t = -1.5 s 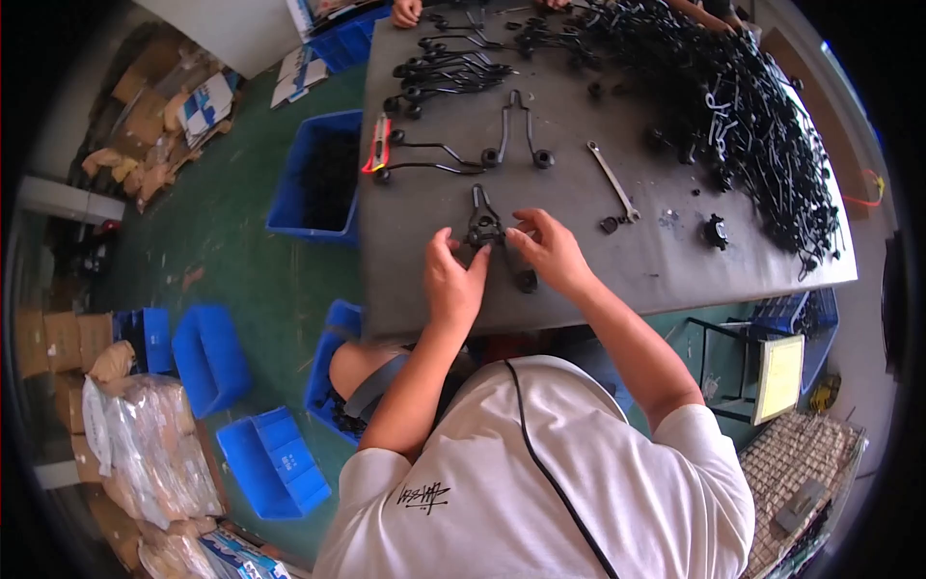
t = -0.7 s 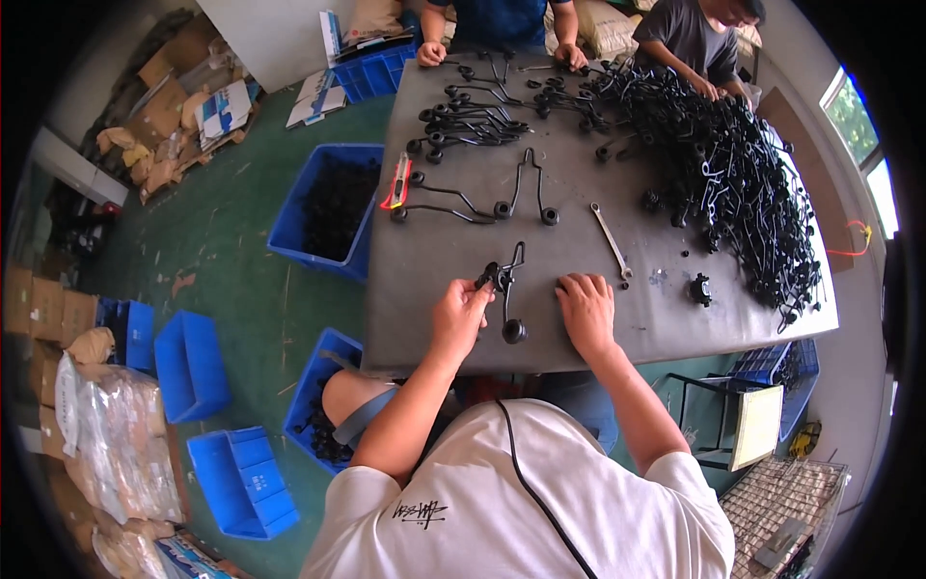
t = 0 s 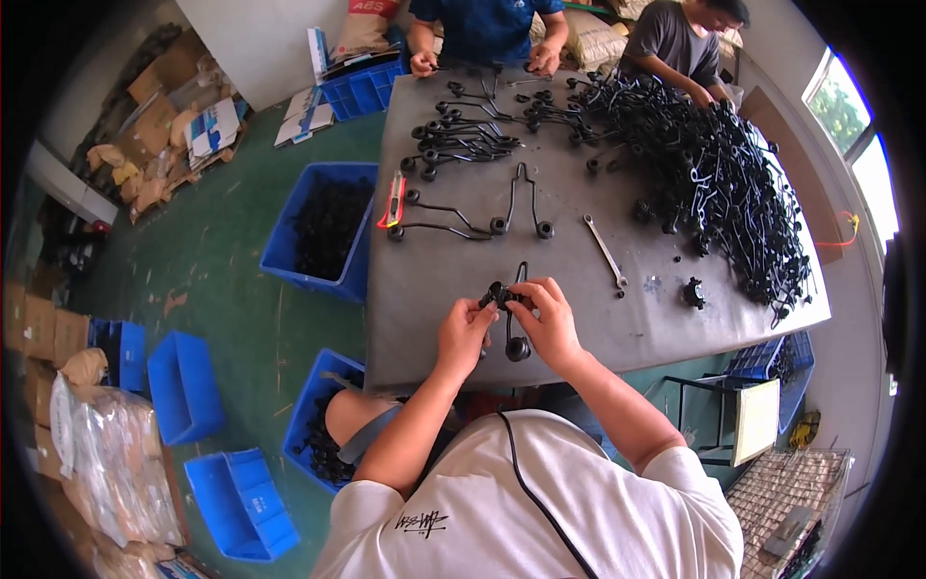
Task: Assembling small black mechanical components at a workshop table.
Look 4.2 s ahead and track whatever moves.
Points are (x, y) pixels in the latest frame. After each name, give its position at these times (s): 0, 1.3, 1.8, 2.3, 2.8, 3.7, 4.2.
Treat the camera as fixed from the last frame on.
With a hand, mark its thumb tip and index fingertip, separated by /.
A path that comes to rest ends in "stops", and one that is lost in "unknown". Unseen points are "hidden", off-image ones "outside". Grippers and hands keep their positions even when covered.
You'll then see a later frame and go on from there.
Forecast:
small black nut: (619, 294) (598, 296) (532, 307) (527, 314) stops
right hand: (510, 308)/(512, 290) (594, 303)/(597, 292) (533, 313)/(535, 302) (526, 326)/(527, 313) (521, 319)/(534, 318) (533, 305)/(540, 322) (530, 301)/(535, 325)

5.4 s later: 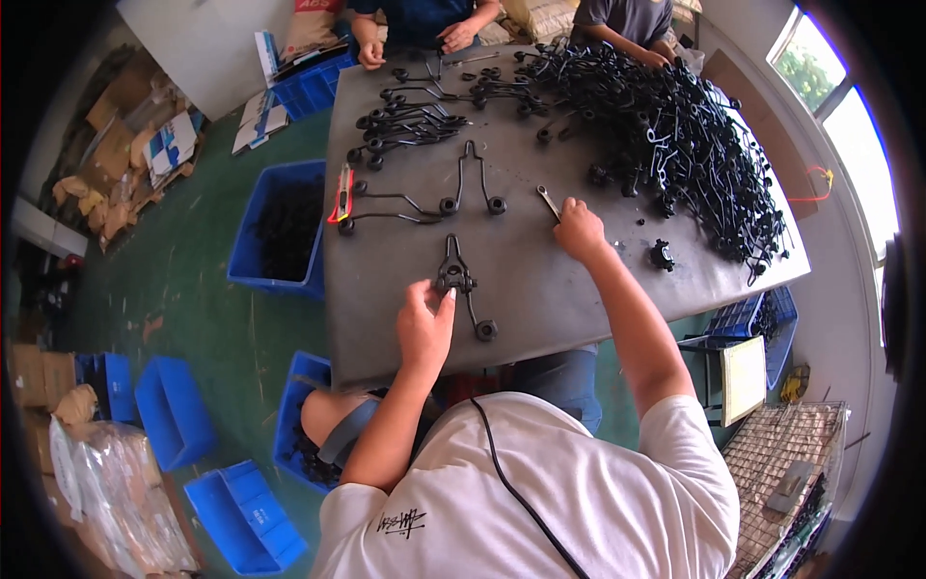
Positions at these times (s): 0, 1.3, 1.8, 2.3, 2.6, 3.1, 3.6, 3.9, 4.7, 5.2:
silver wrench: (557, 214) (497, 226) (546, 237) (546, 237) (546, 237) (546, 237) (546, 237) (521, 225) (505, 232) (505, 232)
black seat clamp with bolt: (661, 255) (661, 255) (661, 255) (661, 255) (661, 255) (661, 255) (603, 246) hidden hidden hidden
bunch of black clamps and wire parts: hidden hidden hidden (714, 247) (719, 246) (713, 239) (624, 230) (556, 190) (510, 170) (510, 170)
tangled bunch of black wire brackets: hidden hidden hidden hidden hidden hidden hidden hidden (721, 194) (710, 176)
left hand: (449, 295)/(429, 283) (436, 305)/(416, 281) (262, 448)/(244, 446) (511, 310)/(521, 280) (593, 314)/(614, 283) (598, 320)/(614, 279) (611, 309)/(624, 262) (569, 232)/(565, 191) (607, 285)/(611, 244) unknown
right hand: (561, 220)/(568, 209) (495, 222)/(493, 236) (604, 252)/(615, 231) (723, 261)/(728, 257) (738, 243)/(741, 239) (733, 217)/(729, 220) (637, 219)/(638, 211) (572, 170)/(593, 161) (729, 181)/(733, 174) (710, 157)/(726, 157)

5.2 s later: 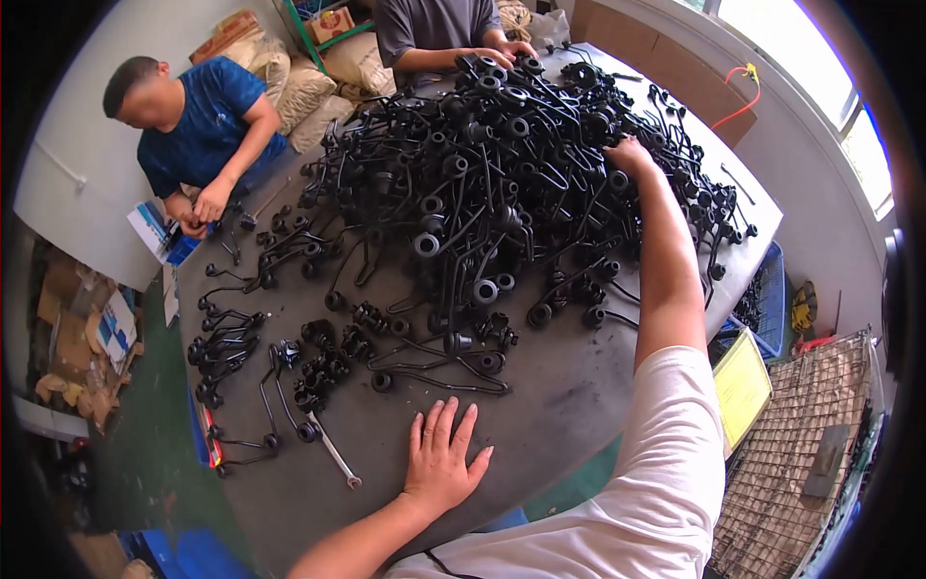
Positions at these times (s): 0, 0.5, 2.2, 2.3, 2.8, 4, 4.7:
silver wrench: (333, 450) (333, 450) (333, 450) (333, 450) (333, 450) (307, 445) (313, 525)
tangled bunch of black wire brackets: (608, 174) (612, 204) (555, 302) (540, 309) (426, 354) (367, 320) (373, 319)
right hand: (598, 150)/(620, 134) (610, 187)/(620, 176) (590, 272)/(587, 262) (584, 298)/(580, 285) (441, 383)/(455, 347) (377, 410)/(370, 383) (370, 539)/(346, 530)

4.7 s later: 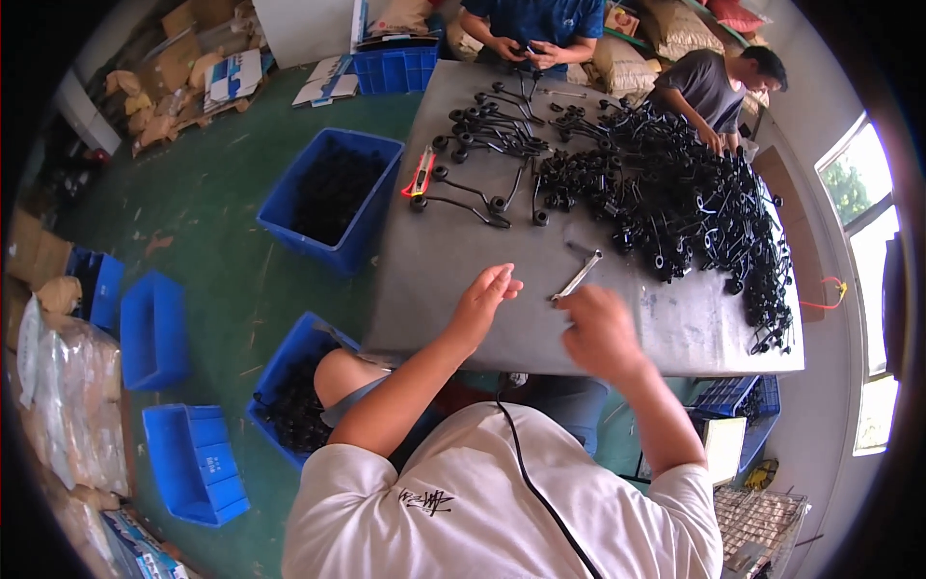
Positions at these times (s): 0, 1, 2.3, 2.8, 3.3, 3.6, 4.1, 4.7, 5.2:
silver wrench: (577, 276) hidden (618, 292) stops
black wire bracket with ring ends: hidden (467, 282) (446, 273) (446, 273) (446, 273) (446, 273) (446, 273) (446, 273) (432, 273)
black seat clamp with bolt: hidden hidden (529, 281) (537, 286) (557, 287) (559, 293) (555, 290) (538, 290) (524, 284)
small black clamp plate: hidden hidden hidden hidden hidden (571, 294) (588, 289) (594, 289) (599, 289)
left hand: (507, 273)/(512, 268) (456, 301)/(449, 271) (522, 291)/(531, 267) (525, 293)/(535, 270) (547, 295)/(556, 271) (548, 298)/(557, 276) (546, 296)/(552, 271) (526, 300)/(537, 266) (413, 282)/(404, 248)
right hand: (575, 327)/(563, 308) (560, 213)/(571, 192) (547, 291)/(553, 287) (552, 297)/(557, 288) (569, 291)/(573, 283) (572, 297)/(571, 289) (587, 296)/(585, 284) (571, 296)/(583, 269) (532, 294)/(534, 270)

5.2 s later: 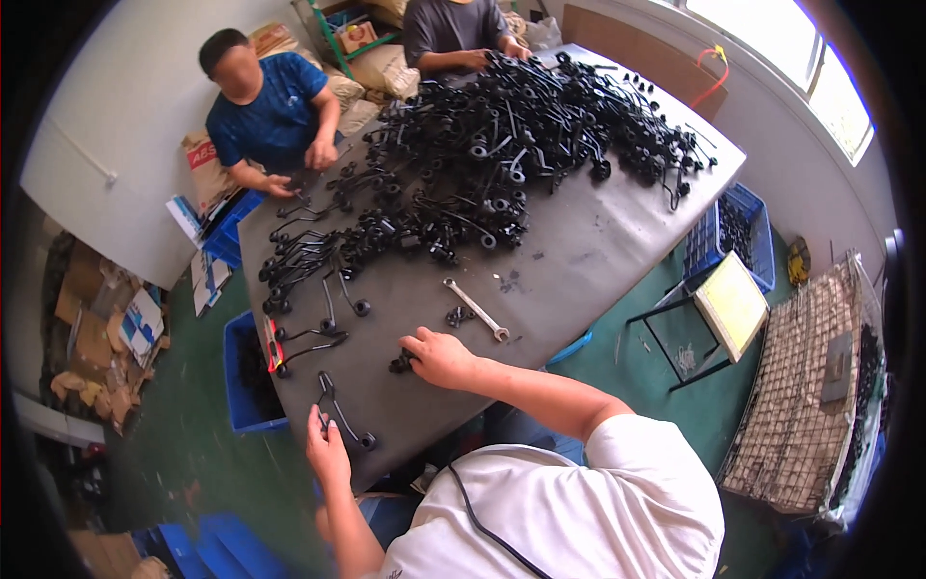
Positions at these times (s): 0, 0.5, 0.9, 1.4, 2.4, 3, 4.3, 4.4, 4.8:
black wire bracket with ring ends: (334, 410) (373, 390) (389, 386) stops
black seat clamp with bolt: (402, 362) (424, 339) (385, 377) stops
small black clamp plate: (456, 318) (456, 318) (456, 318) (456, 318) (456, 318) (456, 318) (446, 337) (447, 334) (399, 364)
left hand: (330, 424)/(306, 407) (379, 404)/(357, 387) (380, 397)/(358, 384) (383, 392)/(371, 381) (396, 393)/(375, 382) (391, 391)/(369, 376) (393, 394)/(375, 368) stops
right hand: (415, 364)/(403, 344) (439, 341)/(428, 323) (401, 371)/(381, 355) (397, 373)/(379, 360) (395, 375)/(380, 359) (398, 376)/(383, 355) (454, 332)/(448, 325) (455, 332)/(451, 325) (411, 357)/(408, 353)

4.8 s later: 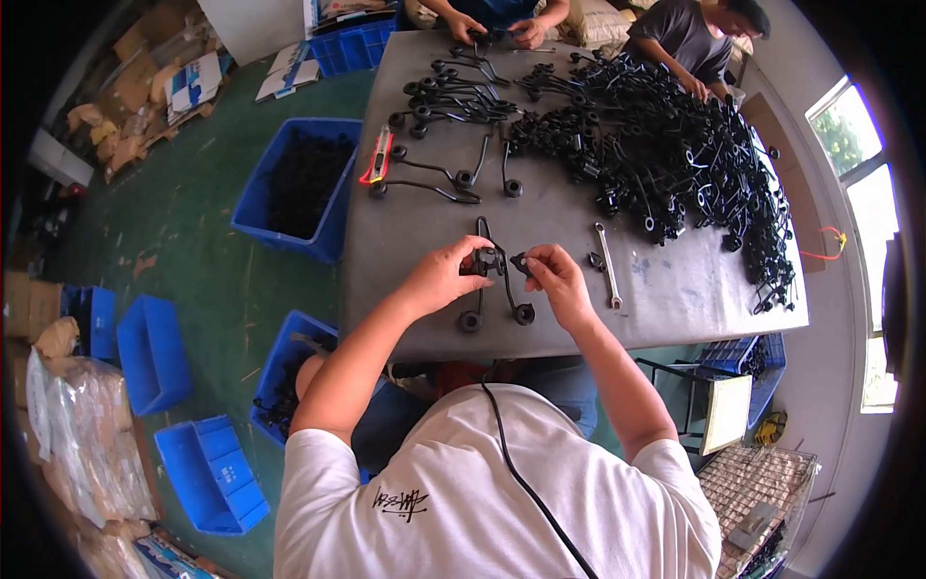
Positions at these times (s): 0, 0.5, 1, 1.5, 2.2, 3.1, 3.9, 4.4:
small black clamp plate: (521, 262) (509, 260) (498, 262) (503, 269) (494, 266) (492, 265) (486, 269) (495, 268)
small black washer cap: (595, 261) (595, 261) (595, 261) (595, 261) (524, 263) (498, 264) (488, 270) (498, 269)
left hand: (487, 285)/(486, 248) (488, 285)/(486, 249) (487, 281)/(490, 247) (481, 274)/(458, 238) (475, 273)/(459, 269) (472, 270)/(461, 272) (467, 274)/(455, 276) (476, 274)/(464, 273)
right hand: (529, 262)/(526, 256) (510, 264)/(516, 254) (499, 265)/(505, 250) (537, 258)/(546, 241) (534, 275)/(540, 251) (498, 278)/(502, 260) (610, 261)/(612, 252) (509, 277)/(510, 263)

